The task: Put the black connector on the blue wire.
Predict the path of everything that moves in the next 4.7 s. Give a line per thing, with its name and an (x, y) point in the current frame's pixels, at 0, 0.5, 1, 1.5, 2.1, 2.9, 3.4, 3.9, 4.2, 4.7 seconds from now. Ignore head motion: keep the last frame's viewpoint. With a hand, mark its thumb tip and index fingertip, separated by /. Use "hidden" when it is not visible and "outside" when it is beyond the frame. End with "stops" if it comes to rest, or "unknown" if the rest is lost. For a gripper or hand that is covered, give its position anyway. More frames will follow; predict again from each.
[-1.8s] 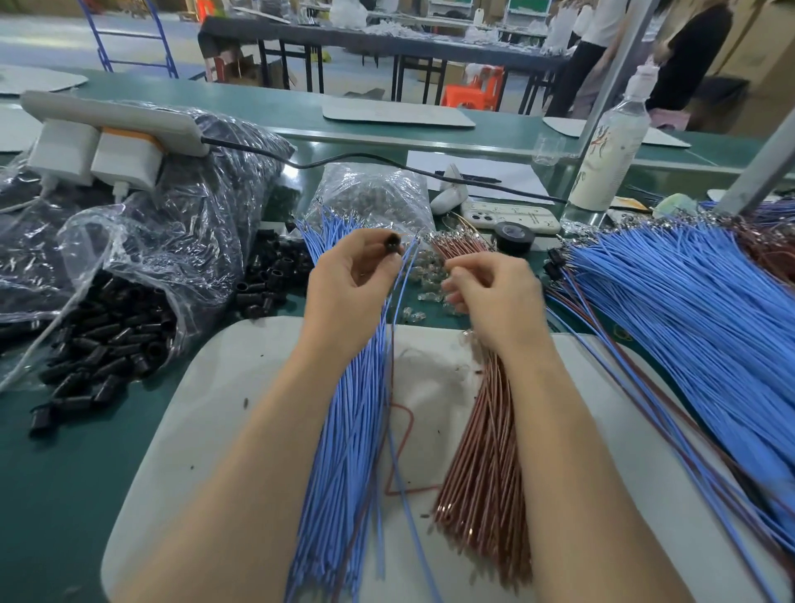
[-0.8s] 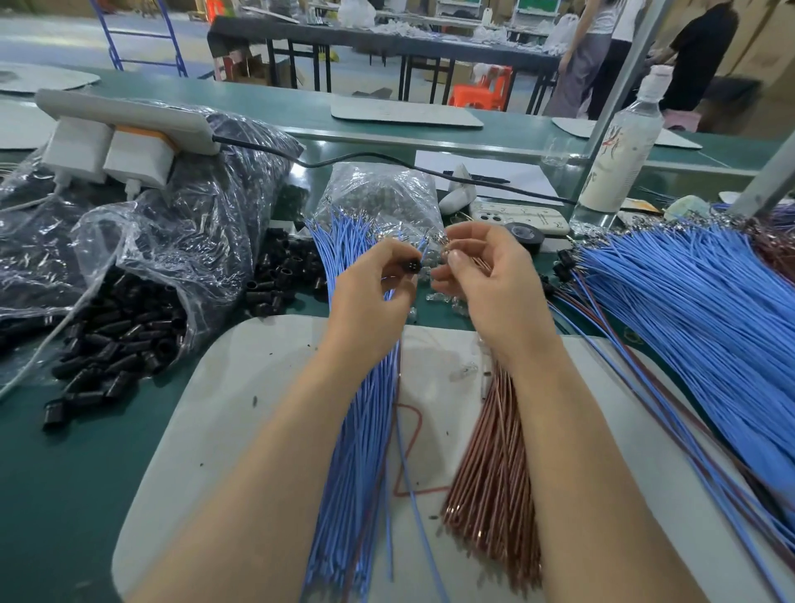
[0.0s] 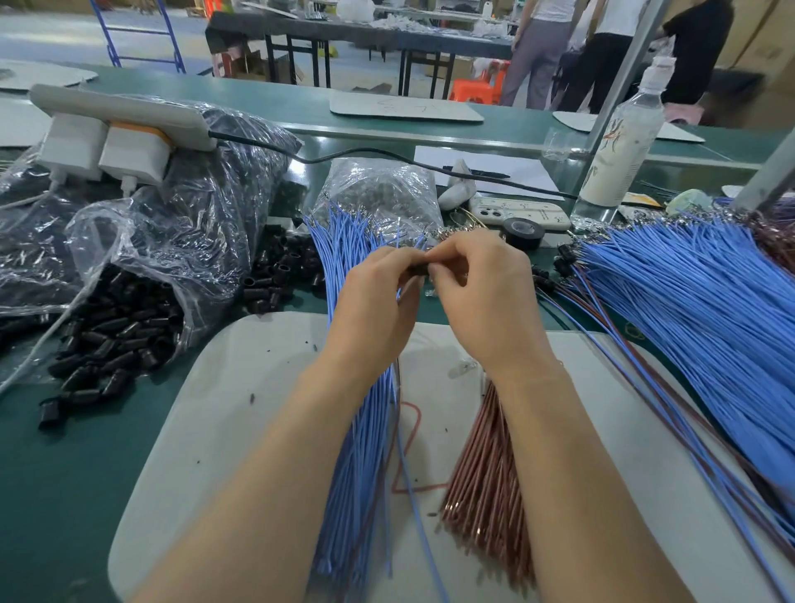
black connector with attached wires: (420, 269) (432, 269) (427, 273) (432, 274) (415, 266) (430, 259) (433, 266) (417, 265) (401, 251) (409, 261)
small clear bulb: (440, 256) (443, 261) hidden hidden (429, 259) (440, 246) (441, 257) (450, 293) hidden hidden
left hand: (413, 274)/(436, 251) (432, 275)/(437, 277) (432, 282)/(438, 277) (432, 282)/(439, 272) (417, 276)/(424, 264) (431, 266)/(436, 250) (430, 274)/(435, 276) (419, 270)/(418, 273) (411, 254)/(406, 246) (412, 274)/(420, 262)
right hand: (437, 261)/(423, 256) (446, 253)/(446, 253) (436, 263)/(437, 259) (440, 257)/(437, 261) (439, 258)/(429, 245) (447, 242)/(436, 235) (444, 252)/(441, 250) (458, 286)/(456, 285) (466, 288)/(444, 286) (457, 281)/(436, 251)

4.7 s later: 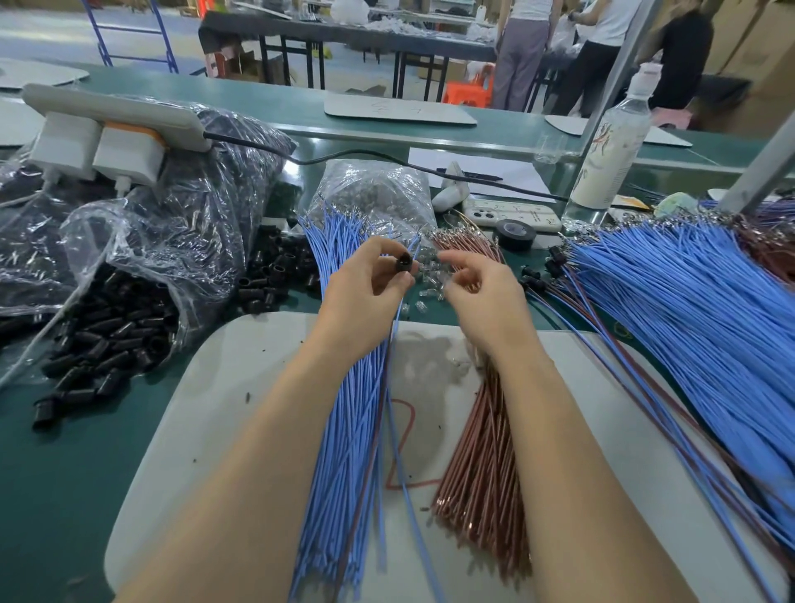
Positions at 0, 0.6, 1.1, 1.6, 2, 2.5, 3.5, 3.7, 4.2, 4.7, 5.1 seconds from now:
black connector with attached wires: (404, 261) (413, 263) (415, 266) (424, 266) (420, 268) (425, 273) (425, 283) (434, 253) (407, 257) (411, 260) (414, 264)
small clear bulb: hidden (428, 242) (422, 251) (433, 256) hidden hidden (448, 261) (477, 253) (427, 249) (420, 253) (424, 261)
left hand: (407, 274)/(414, 262) (418, 276)/(425, 261) (418, 276)/(429, 263) (420, 273)/(427, 273) (415, 273)/(421, 274) (430, 279)/(433, 289) (426, 274)/(425, 296) (434, 261)/(439, 256) (402, 271)/(423, 253) (406, 271)/(422, 256) (410, 269)/(428, 259)
right hand: (451, 281)/(430, 252) (435, 243)/(434, 232) (431, 250)/(424, 247) (434, 252)/(435, 248) (427, 259)/(427, 256) (427, 269)/(427, 276) (452, 234)/(448, 260) (488, 236)/(477, 261) (437, 255)/(433, 240) (429, 255)/(420, 248) (431, 261)/(419, 256)

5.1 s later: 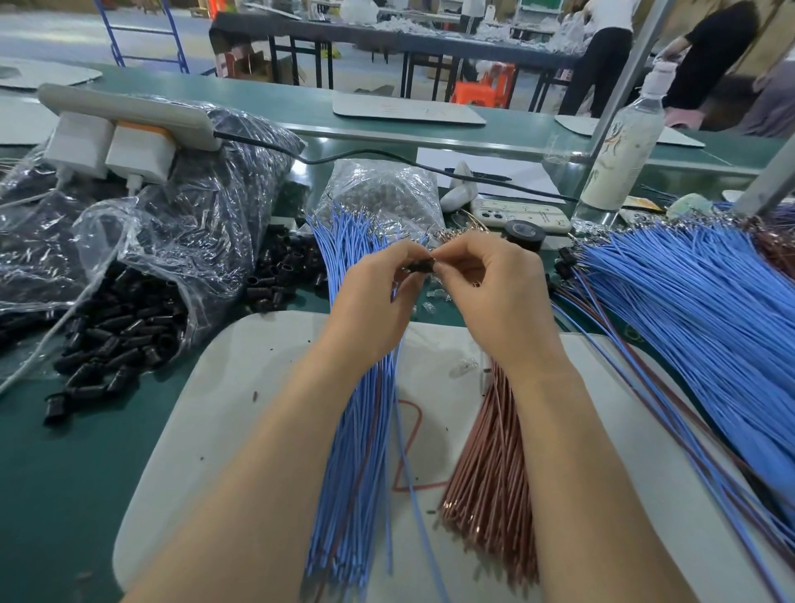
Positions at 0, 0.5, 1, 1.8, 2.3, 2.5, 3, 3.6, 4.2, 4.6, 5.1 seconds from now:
black connector with attached wires: (422, 265) (432, 274) (437, 271) (402, 248) (406, 255) (412, 262) (410, 272) (417, 273) (434, 271) (436, 274) (428, 274)
small clear bulb: hidden hidden hidden hidden hidden hidden (424, 261) (425, 262) (441, 260) hidden hidden
left hand: (418, 270)/(437, 260) (427, 274)/(432, 283) (440, 281)/(443, 283) (408, 255)/(405, 242) (414, 266)/(412, 255) (417, 273)/(418, 261) (415, 280)/(423, 267) (419, 281)/(432, 270) (435, 279)/(443, 269) (432, 283)/(438, 283) (425, 282)/(431, 284)
right hand: (440, 262)/(427, 257) (444, 271)/(435, 266) (442, 266)/(436, 258) (465, 281)/(454, 267) (450, 289)/(441, 288) (445, 293)/(444, 292) (430, 263)/(419, 249) (433, 264)/(425, 261) (444, 259)/(439, 253) (444, 258)/(441, 261) (442, 259)/(428, 266)

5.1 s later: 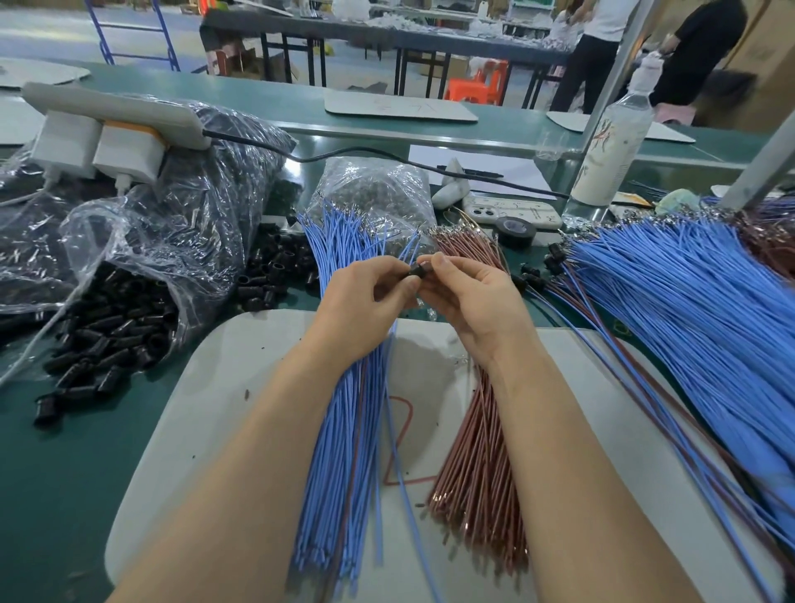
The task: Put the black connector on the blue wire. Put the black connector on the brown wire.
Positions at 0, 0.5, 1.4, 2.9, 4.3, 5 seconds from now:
black connector with attached wires: (419, 271) (419, 273) (422, 195) hidden hidden hidden
black connector: hidden hidden hidden hidden (352, 246) (414, 272)
left hand: (415, 278)/(422, 280) (425, 281)/(426, 285) (423, 204)/(429, 206) (251, 188)/(255, 170) (350, 241)/(357, 248) (414, 264)/(423, 265)
right hand: (432, 256)/(418, 263) (418, 267)/(416, 276) (421, 225)/(376, 243) (328, 264)/(313, 264) (349, 317)/(378, 303) (494, 226)/(494, 226)

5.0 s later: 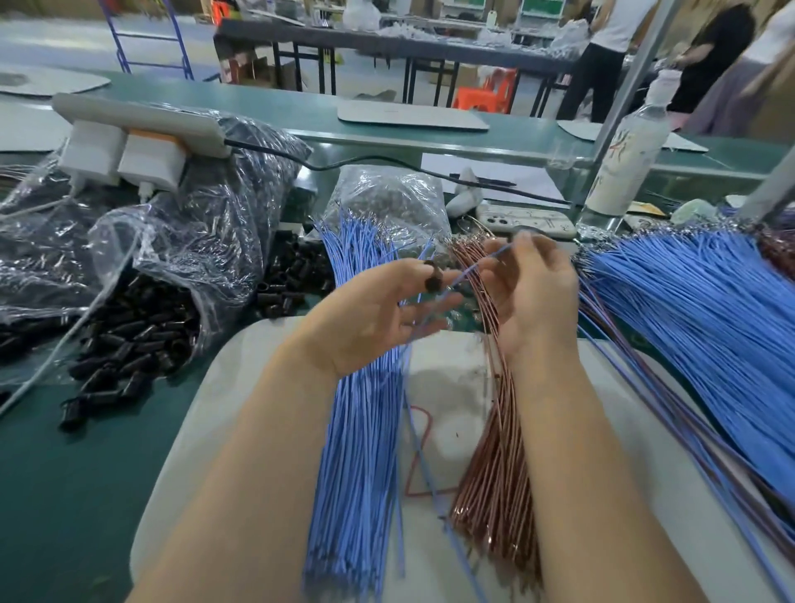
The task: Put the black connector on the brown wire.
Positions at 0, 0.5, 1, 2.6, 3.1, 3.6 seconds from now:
black connector: (434, 282) (439, 295) (408, 276) (382, 251) (413, 253) (414, 254)
blue wire: (478, 264) (485, 253) (539, 223) (345, 386) (421, 418) (415, 419)
left hand: (434, 274)/(443, 276) (441, 289)/(446, 288) (404, 283)/(415, 271) (378, 247)/(391, 257) (411, 259)/(414, 262) (413, 258)/(413, 261)
right hand: (513, 237)/(513, 237) (450, 266)/(439, 272) (499, 230)/(492, 236) unknown

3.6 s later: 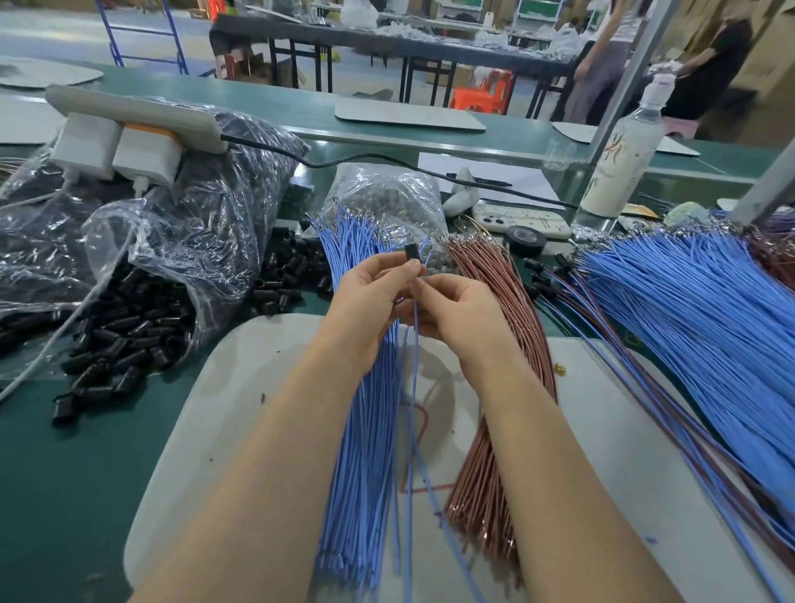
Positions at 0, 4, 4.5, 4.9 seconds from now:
black connector: (412, 252) (406, 243) (404, 240) (392, 243)
left hand: (411, 256)/(412, 259) (408, 249)/(412, 248) (404, 248)/(407, 246) (393, 250)/(400, 254)
right hand: (409, 280)/(399, 297) (403, 289)/(397, 294) (401, 290)/(398, 298) (393, 296)/(393, 304)

